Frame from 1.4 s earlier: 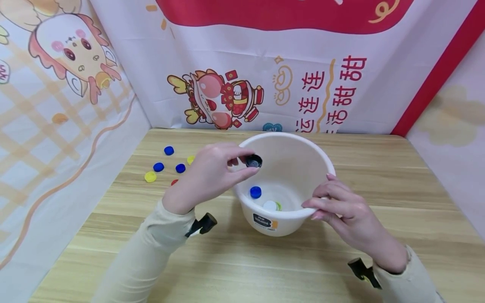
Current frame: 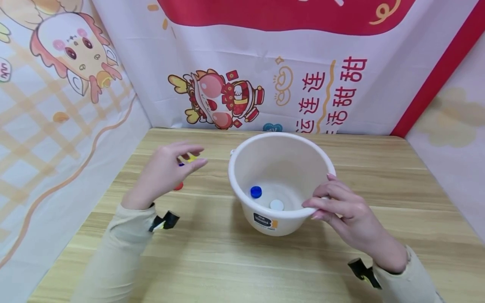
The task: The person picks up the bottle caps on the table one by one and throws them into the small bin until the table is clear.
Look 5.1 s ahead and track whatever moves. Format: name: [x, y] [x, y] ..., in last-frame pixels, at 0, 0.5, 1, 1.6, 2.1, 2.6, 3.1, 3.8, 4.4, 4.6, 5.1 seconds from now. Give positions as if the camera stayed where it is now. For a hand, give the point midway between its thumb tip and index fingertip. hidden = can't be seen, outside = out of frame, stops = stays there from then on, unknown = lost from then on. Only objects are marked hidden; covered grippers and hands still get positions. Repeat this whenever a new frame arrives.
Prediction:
red bottle cap: [178, 186] [178, 186] [178, 186] [177, 183] [178, 183] [178, 185] [180, 180] [199, 162] [223, 154] [230, 153] [254, 146]
left hand: [203, 156] [172, 168] [170, 176] [174, 181] [179, 184] [181, 184] [182, 181] [202, 161] [226, 154] [234, 153] [256, 146]

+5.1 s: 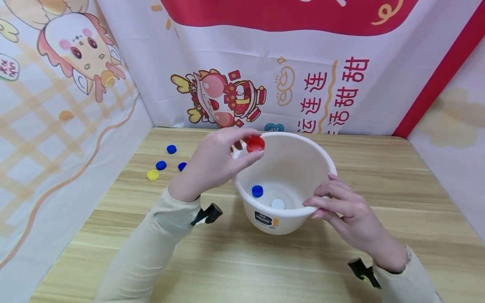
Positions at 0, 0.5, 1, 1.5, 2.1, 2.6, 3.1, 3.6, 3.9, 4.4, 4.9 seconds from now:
red bottle cap: [255, 145] [269, 144] [273, 151] [267, 200] stops
left hand: [258, 145] [271, 145] [275, 148] [259, 147] [179, 147] [152, 160] [151, 173] [155, 175] stops

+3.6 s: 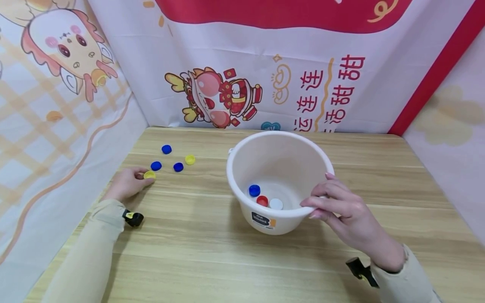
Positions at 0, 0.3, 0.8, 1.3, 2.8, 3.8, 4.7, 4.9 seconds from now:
yellow bottle cap: [149, 175] [151, 177] [151, 179] [150, 177] [194, 167] [231, 199] [262, 187] [264, 181]
left hand: [149, 176] [150, 177] [151, 178] [151, 176] [193, 168] [230, 199] [260, 191] [262, 184]

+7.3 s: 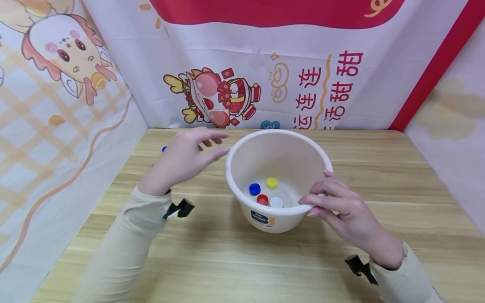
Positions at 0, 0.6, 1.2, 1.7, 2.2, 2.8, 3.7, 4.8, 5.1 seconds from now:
blue bottle cap: [156, 167] [156, 167] [156, 167] [157, 166] [157, 167] [152, 173] [173, 170] [205, 180] [215, 178]
left hand: [225, 144] [169, 151] [155, 166] [156, 168] [156, 170] [151, 175] [173, 171] [206, 183] [216, 182]

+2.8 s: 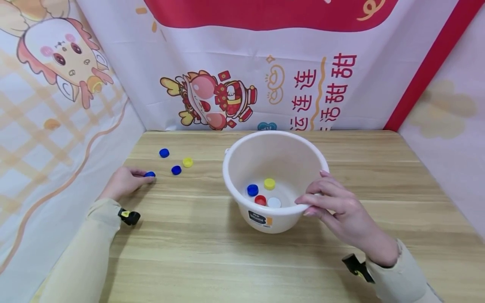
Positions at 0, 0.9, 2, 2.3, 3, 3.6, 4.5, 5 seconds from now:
blue bottle cap: [150, 175] [171, 172] [204, 181] [214, 179] [246, 144] [256, 126] [272, 192] [272, 192]
left hand: [149, 177] [170, 173] [204, 185] [214, 183] [245, 148] [255, 129] [254, 138] [207, 143]

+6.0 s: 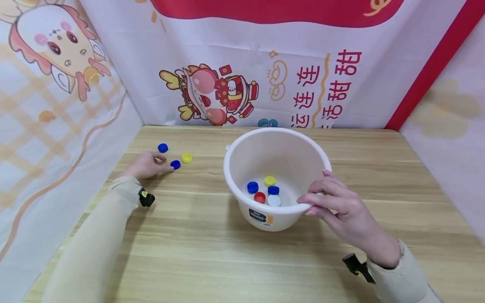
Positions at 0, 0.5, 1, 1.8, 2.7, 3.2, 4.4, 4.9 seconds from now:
dark blue bottle cap: [175, 164] [175, 162] [172, 164] [172, 163] [192, 179] [217, 203] [262, 166] [265, 156]
left hand: [168, 164] [176, 163] [173, 166] [174, 164] [194, 182] [218, 203] [260, 168] [263, 158]

